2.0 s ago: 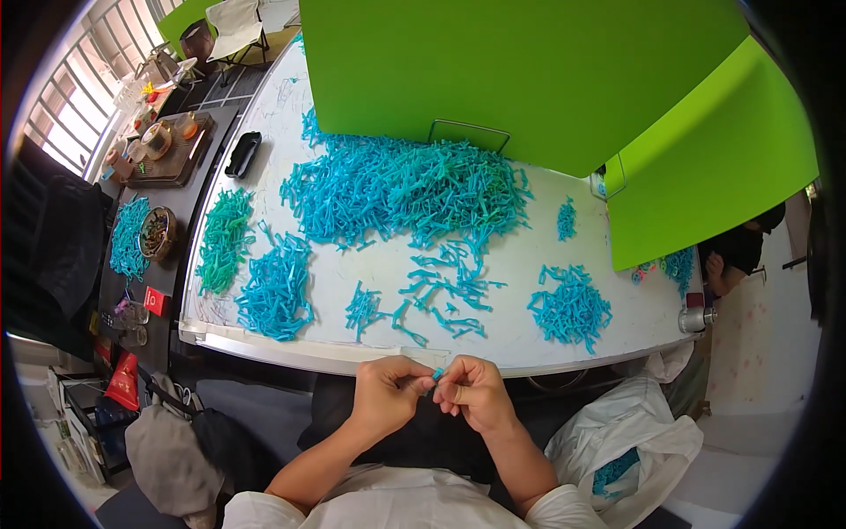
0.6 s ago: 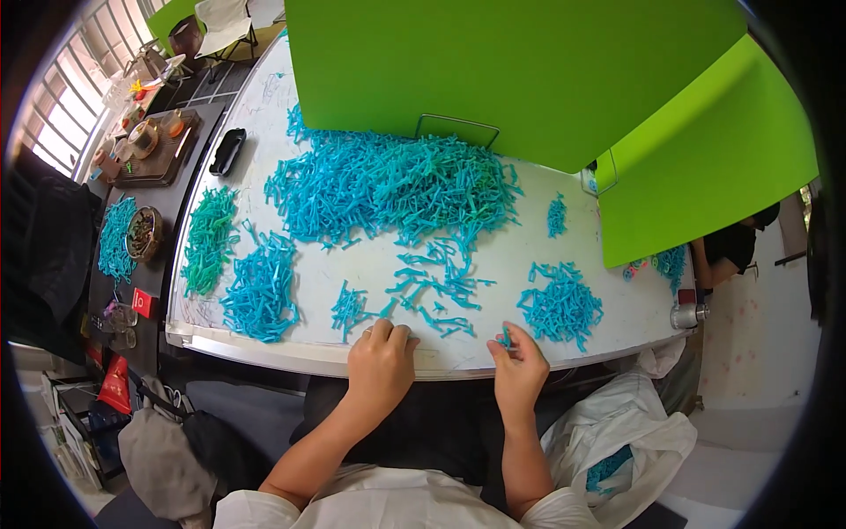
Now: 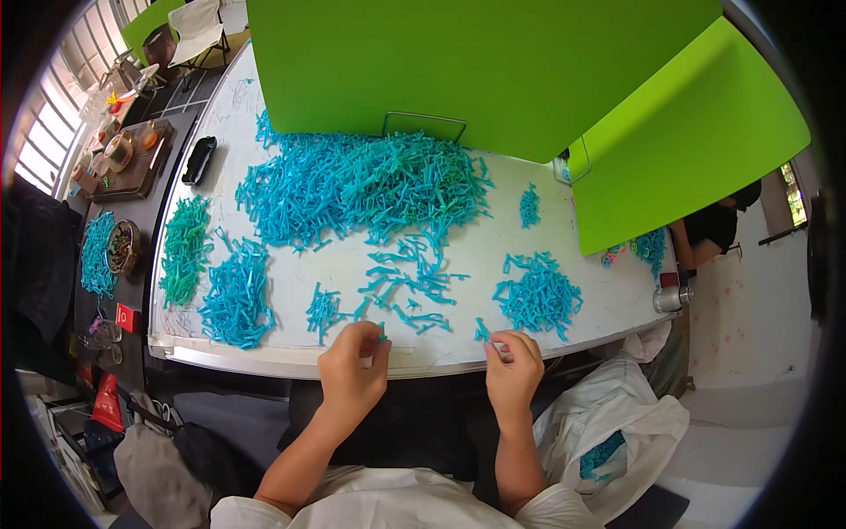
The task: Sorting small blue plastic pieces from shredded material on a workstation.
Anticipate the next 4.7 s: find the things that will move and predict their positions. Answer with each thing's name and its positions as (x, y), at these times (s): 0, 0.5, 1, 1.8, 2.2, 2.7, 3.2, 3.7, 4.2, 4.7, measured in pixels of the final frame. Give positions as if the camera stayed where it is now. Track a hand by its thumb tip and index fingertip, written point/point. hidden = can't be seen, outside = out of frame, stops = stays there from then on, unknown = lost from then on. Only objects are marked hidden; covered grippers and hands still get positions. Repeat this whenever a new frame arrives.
small blue plastic piece: (382, 332) (383, 347) (394, 358) (403, 368) (417, 370) (497, 327) hidden hidden hidden hidden
left hand: (383, 345)/(381, 334) (383, 356)/(379, 341) (389, 360)/(394, 354) (398, 367)/(398, 368) (413, 374)/(410, 364) (405, 318)/(402, 309) (349, 331)/(348, 324) (355, 334)/(355, 327) stops
right hand: (489, 348)/(498, 337) (447, 328)/(449, 322) (411, 368)/(405, 359) (408, 377)/(410, 374) (415, 375)/(408, 358) (495, 334)/(500, 316) (449, 327)/(451, 314) (395, 317)/(395, 300) (403, 253)/(403, 245) (398, 252)/(392, 246)

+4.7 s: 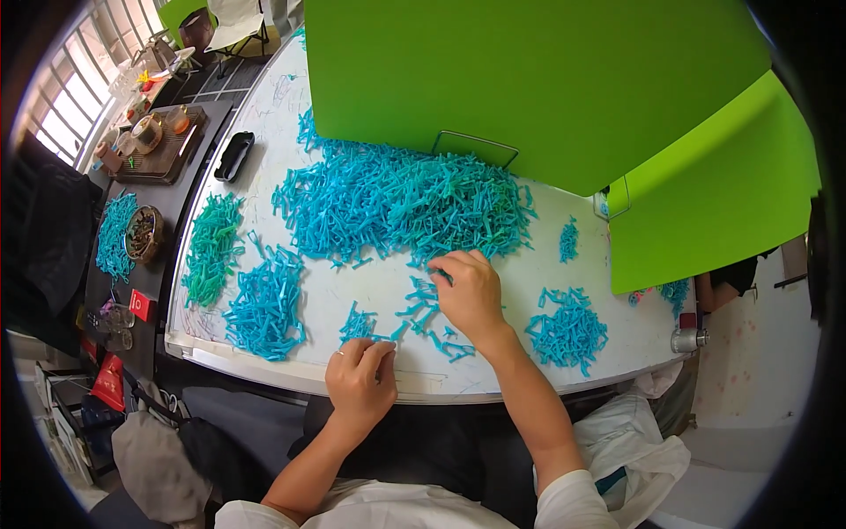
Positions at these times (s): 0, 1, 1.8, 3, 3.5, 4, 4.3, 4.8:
small blue plastic piece: (399, 331) (399, 331) (399, 331) hidden (412, 363) (422, 382) stops
small teal plastic piece: hidden hidden (461, 327) hidden (453, 381) (430, 395) (430, 397) hidden
left hand: (388, 355)/(391, 349) (388, 355)/(391, 350) (386, 353)/(389, 349) (400, 343)/(395, 333) (406, 373)/(400, 367) (413, 381)/(418, 374) (415, 380)/(420, 377) (417, 387)/(418, 385)
right hand: (438, 275)/(433, 269) (408, 243)/(401, 233) (476, 320)/(459, 317) (452, 363)/(455, 355) (459, 380)/(450, 369) (437, 392)/(434, 390) (437, 393)/(435, 394) (431, 400)/(430, 398)

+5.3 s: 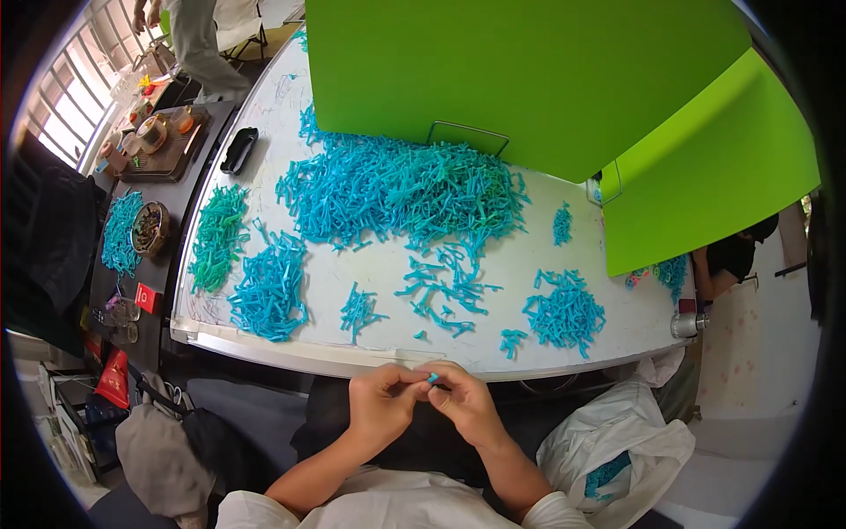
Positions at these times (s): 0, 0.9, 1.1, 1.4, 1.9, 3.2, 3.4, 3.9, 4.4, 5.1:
small blue plastic piece: (434, 378) (499, 350) (499, 350) (499, 350) (499, 350) (499, 350) (499, 350) (499, 350) hidden hidden
tiny teal plastic piece: (420, 336) (437, 352) (438, 357) (459, 352) (435, 372) (425, 379) hidden hidden hidden hidden
small blue plastic piece: hidden hidden hidden hidden (398, 349) (419, 366) (418, 370) (426, 369) (476, 355) hidden
left hand: (427, 383)/(423, 382) (425, 344)/(428, 347) (431, 353)/(431, 350) (423, 308)/(416, 300) (401, 353)/(395, 348) (415, 367)/(416, 366) (417, 374)/(413, 374) (430, 378)/(421, 380) (432, 331)/(427, 318) (382, 338)/(389, 332)
right hand: (428, 385)/(426, 370) (440, 362)/(443, 345) (440, 358)/(441, 346) (457, 356)/(458, 346) (435, 373)/(433, 366) (433, 374)/(432, 375) (423, 381)/(427, 381) (429, 380)/(431, 375) (483, 362)/(482, 347) (445, 312)/(451, 309)

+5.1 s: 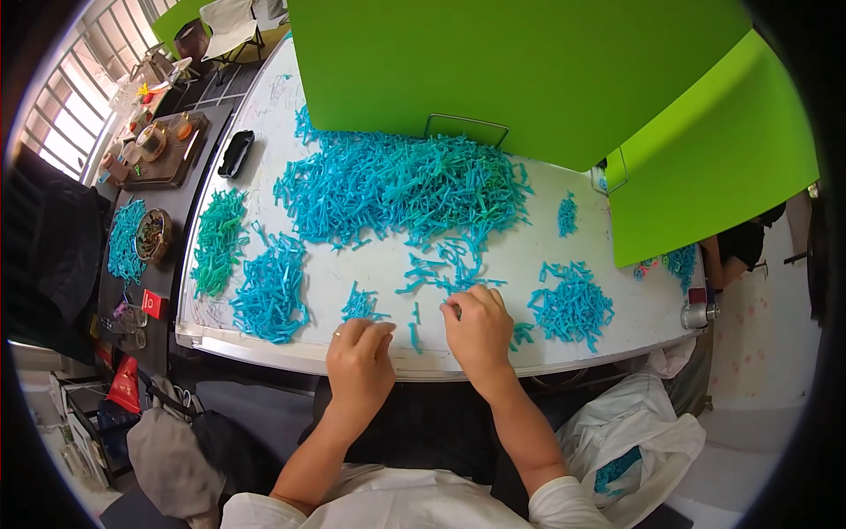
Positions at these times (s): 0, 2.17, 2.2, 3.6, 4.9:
small blue plastic piece: (415, 337) (430, 372) (433, 371) (451, 350) hidden
left hand: (384, 337)/(390, 330) (425, 371)/(422, 375) (424, 371)/(421, 375) (403, 362)/(393, 350) (407, 358)/(404, 356)
right hand: (448, 309)/(454, 305) (433, 383)/(437, 381) (433, 384)/(437, 382) (463, 354)/(458, 335) (403, 261)/(415, 257)

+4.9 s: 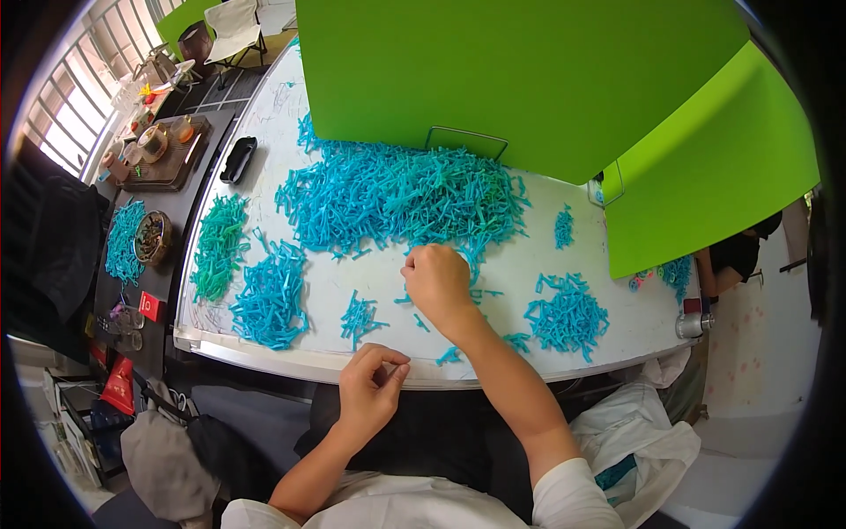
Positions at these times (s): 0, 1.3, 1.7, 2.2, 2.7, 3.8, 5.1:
small blue plastic piece: hidden (406, 366) (389, 357) (399, 353) (407, 365) (422, 370) (505, 345)
left hand: (405, 367)/(402, 364) (402, 370)/(400, 364) (394, 363)/(386, 360) (401, 360)/(402, 353) (403, 365)/(407, 364) (425, 373)/(416, 361) (409, 359)/(412, 351)
right hand: (401, 271)/(414, 267) (421, 374)/(415, 362) (423, 370)/(425, 353) (430, 366)/(419, 361) (421, 375)/(425, 376) (426, 383)/(414, 361) (501, 350)/(506, 338)

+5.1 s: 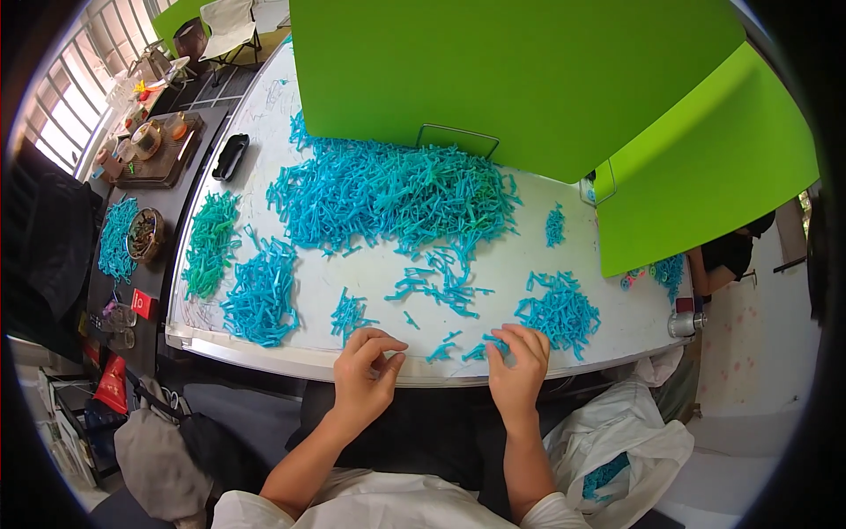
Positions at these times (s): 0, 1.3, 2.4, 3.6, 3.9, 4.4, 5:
right hand: (493, 348)/(498, 336) (455, 253)/(464, 252) (518, 216)/(521, 210) (494, 280)/(498, 270) (493, 286)/(494, 273) (501, 286)/(502, 278) (475, 352)/(466, 341)

